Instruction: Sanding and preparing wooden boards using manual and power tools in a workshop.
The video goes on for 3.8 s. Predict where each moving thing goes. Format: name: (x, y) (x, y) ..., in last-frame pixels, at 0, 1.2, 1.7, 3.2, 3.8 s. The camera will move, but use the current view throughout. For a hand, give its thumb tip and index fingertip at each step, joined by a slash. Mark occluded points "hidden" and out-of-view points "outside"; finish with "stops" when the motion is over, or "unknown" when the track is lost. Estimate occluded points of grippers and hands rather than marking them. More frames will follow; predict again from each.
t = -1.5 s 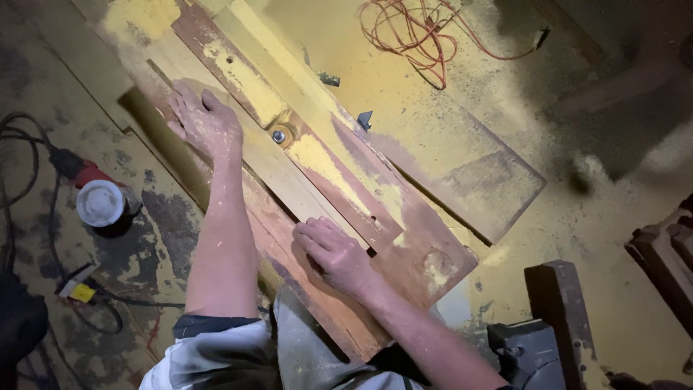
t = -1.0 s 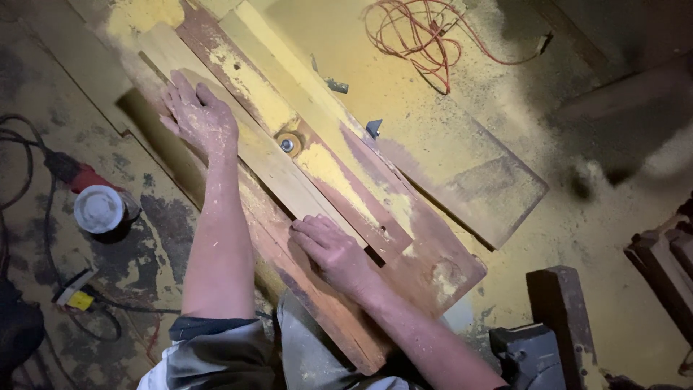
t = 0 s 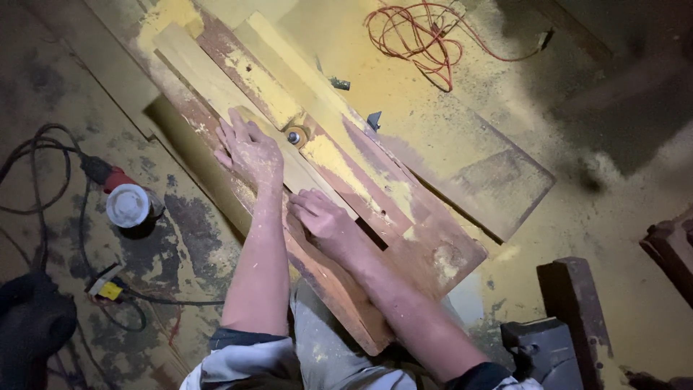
pale wooden board with grooved edge: (252, 125) (231, 99) (224, 85) (200, 60) (181, 44)
left hand: (251, 126)/(234, 111) (230, 103)/(214, 88) (218, 88)/(202, 74) (209, 74)/(192, 57) (193, 59)/(181, 40)
right hand: (292, 211)/(290, 209) (273, 181)/(270, 184) (263, 170)/(263, 174) (242, 142)/(237, 143) (205, 144)/(196, 133)

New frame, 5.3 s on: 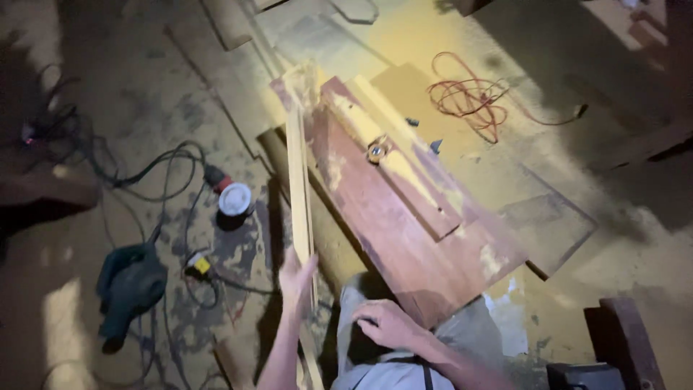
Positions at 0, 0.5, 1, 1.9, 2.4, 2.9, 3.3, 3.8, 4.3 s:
pale wooden board with grooved edge: (301, 233) (296, 291) (319, 316) (451, 337) (481, 307) (447, 263) (434, 247) (422, 230) (395, 200)
left hand: (313, 256)/(306, 243) outside unknown
right hand: (360, 321)/(352, 320) (317, 373)/(314, 300) outside/(324, 342) (480, 375)/(477, 364) (503, 327)/(509, 306) (495, 326)/(499, 296) (471, 339)/(467, 321) (456, 315)/(449, 299) (428, 271)/(418, 259)

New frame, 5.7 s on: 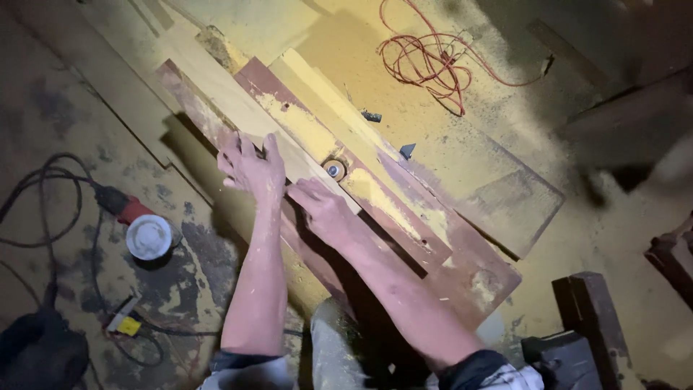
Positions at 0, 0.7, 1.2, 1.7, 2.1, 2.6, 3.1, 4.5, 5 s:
pale wooden board with grooved edge: (254, 121) (202, 76) (214, 78) (236, 230) outside stops
pale wooden board: outside outside outside outside outside outside outside outside (482, 359)
left hand: (273, 138)/(246, 135) (232, 107)/(214, 96) (247, 109)/(218, 91) (250, 287)/(213, 259) outside outside outside outside outside
right hand: (302, 198)/(285, 191) (244, 157)/(230, 148) (218, 186)/(222, 177) outside outside outside outside (428, 356)/(428, 318) outside/(555, 385)

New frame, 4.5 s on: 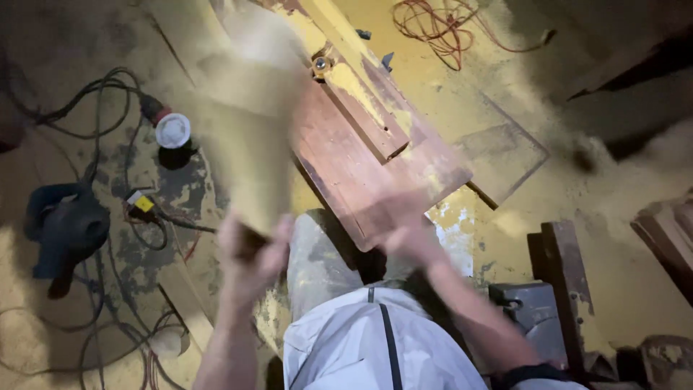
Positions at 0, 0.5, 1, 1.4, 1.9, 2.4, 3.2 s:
pale wooden board: (254, 135) (433, 264) (431, 247) (412, 225) (390, 202) (376, 187) (364, 172)
left hand: (312, 222)/(300, 193) (449, 277)/(486, 285) (409, 231)/(371, 193) (382, 188)/(361, 167) (354, 153)/(339, 141) (341, 142)/(326, 127) (329, 133)/(317, 116)
right hand: (377, 235)/(382, 202) (524, 333)/(506, 311) (501, 324)/(494, 306) (483, 303)/(480, 287) (454, 275)/(452, 263) (438, 254)/(440, 244) (428, 238)/(432, 230)

